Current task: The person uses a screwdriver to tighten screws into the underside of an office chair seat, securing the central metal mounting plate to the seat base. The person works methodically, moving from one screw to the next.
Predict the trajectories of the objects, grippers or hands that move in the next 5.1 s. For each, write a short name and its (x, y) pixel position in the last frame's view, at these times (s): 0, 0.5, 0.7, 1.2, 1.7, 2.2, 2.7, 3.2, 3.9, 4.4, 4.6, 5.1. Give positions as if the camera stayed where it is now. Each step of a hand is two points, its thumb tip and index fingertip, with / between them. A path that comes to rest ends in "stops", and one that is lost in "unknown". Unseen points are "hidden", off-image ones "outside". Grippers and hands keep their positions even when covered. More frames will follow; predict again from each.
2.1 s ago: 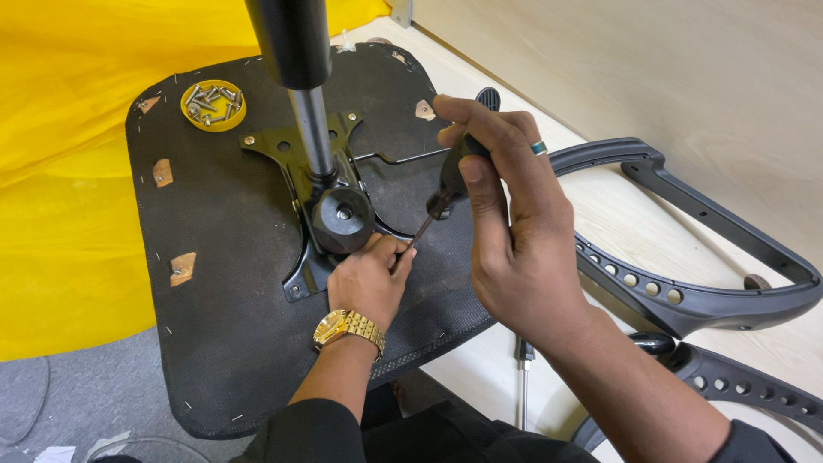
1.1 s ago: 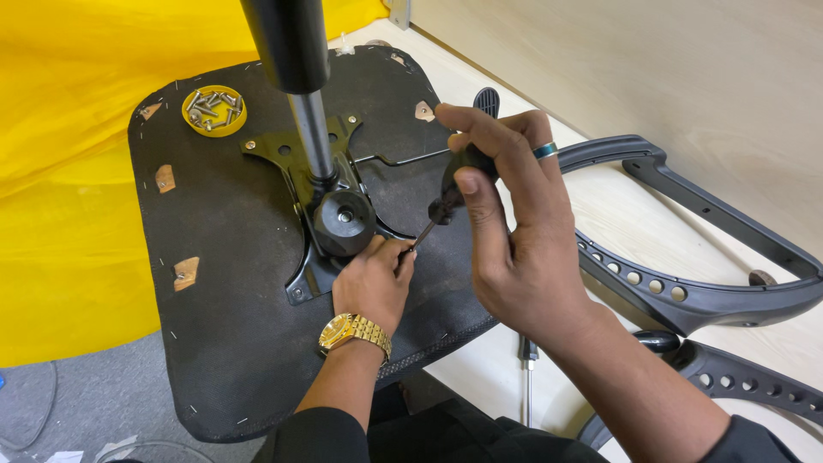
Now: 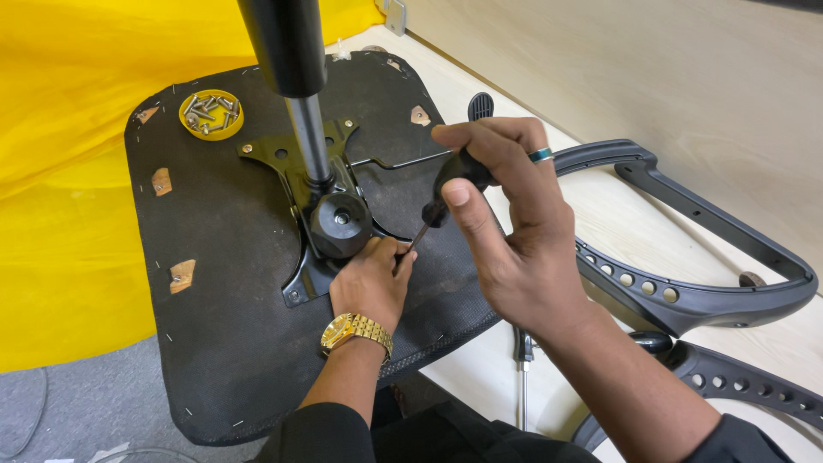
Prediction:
black-handled screwdriver: (436, 211) (445, 205) (442, 205) (430, 214) (433, 216) (433, 215) (521, 193) (490, 261) (464, 272) stops
left hand: (413, 251)/(402, 251) (411, 253)/(406, 244) (411, 254)/(403, 253) (413, 253)/(403, 257) (410, 251)/(407, 238) (409, 249)/(402, 240) (410, 250)/(403, 245) (414, 252)/(409, 245) (413, 253)/(412, 238) (417, 248)/(406, 242) stops
right hand: (444, 177)/(438, 131) (464, 161)/(462, 116) (469, 174)/(458, 124) (425, 183)/(419, 142) (428, 186)/(424, 146) (434, 193)/(427, 146) (624, 102)/(605, 76) (501, 172)/(485, 177) (482, 197)/(467, 207) stops

